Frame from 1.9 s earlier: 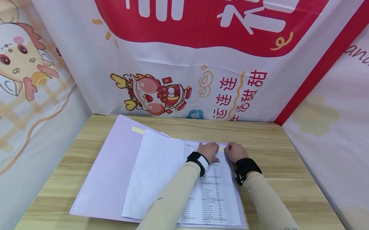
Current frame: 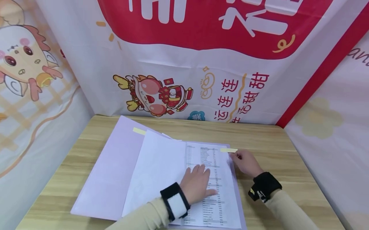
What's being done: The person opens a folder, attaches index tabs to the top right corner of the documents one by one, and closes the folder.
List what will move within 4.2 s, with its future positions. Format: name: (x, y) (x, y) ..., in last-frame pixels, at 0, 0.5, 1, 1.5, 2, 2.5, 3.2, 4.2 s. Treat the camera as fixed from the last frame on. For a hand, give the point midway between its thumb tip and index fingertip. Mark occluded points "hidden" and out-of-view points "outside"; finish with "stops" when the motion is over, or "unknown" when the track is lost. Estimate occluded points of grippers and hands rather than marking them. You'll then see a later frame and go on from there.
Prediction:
printed document sheet: (211, 185) (211, 185) (211, 185) (211, 185) (210, 184) (210, 183) (210, 181) (206, 174)
left hand: (210, 181) (212, 214) (207, 202) unknown
right hand: (229, 158) (233, 184) (236, 203) (234, 204) (231, 201) (229, 194) (226, 188) (225, 174)

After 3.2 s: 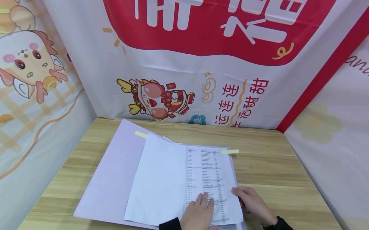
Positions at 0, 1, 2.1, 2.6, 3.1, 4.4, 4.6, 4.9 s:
printed document sheet: (211, 184) (207, 177) (175, 173) (161, 179) stops
left hand: (215, 213) (205, 206) (166, 224) unknown
right hand: (227, 191) (226, 177) (186, 161) (173, 171) (172, 173) stops

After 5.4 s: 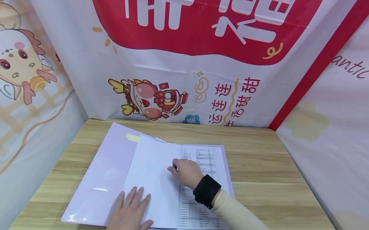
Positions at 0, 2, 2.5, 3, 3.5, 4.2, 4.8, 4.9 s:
left hand: (149, 209) (186, 221) (183, 219) unknown

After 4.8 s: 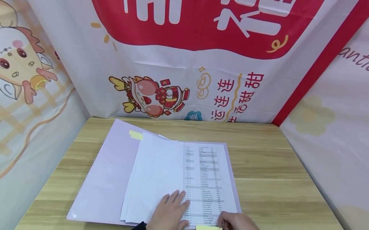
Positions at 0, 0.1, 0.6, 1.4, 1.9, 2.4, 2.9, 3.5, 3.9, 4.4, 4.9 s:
pad of yellow index tabs: (208, 227) (210, 226) (212, 206) (208, 187) (206, 186) (207, 187) stops
left hand: (187, 212) (187, 211) (192, 201) (196, 183) (194, 182) (195, 183) stops
right hand: outside (217, 227) (217, 210) (213, 190) (211, 187) (211, 187) (211, 186) (211, 186) (211, 186) (211, 187) (209, 184)

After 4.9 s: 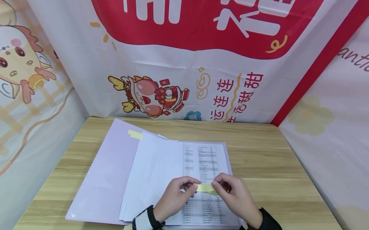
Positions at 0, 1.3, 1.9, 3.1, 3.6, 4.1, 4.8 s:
pad of yellow index tabs: (206, 189) (206, 195) (196, 191) (198, 185) stops
left hand: (197, 183) (201, 187) (201, 193) (197, 186) (195, 186) stops
right hand: (208, 184) (207, 185) (209, 184) (211, 185) (216, 184) (218, 183) (221, 184)

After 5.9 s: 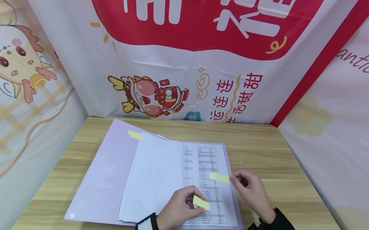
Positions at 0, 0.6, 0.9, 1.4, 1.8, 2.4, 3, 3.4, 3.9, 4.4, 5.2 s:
pad of yellow index tabs: (201, 203) (209, 228) (208, 228) hidden hidden hidden hidden hidden hidden hidden hidden
yellow index tab: (220, 178) (218, 179) (218, 180) (218, 180) (217, 180) (223, 171) (232, 154) (232, 148) (229, 146) (226, 148) (225, 149)
left hand: (203, 204) outside outside outside outside (212, 222) (203, 157) (204, 144) (210, 154) (212, 155) (215, 158)
right hand: (227, 178) (225, 179) (225, 179) (225, 179) (224, 180) (229, 171) (238, 154) (236, 148) (233, 146) (230, 147) (229, 148)

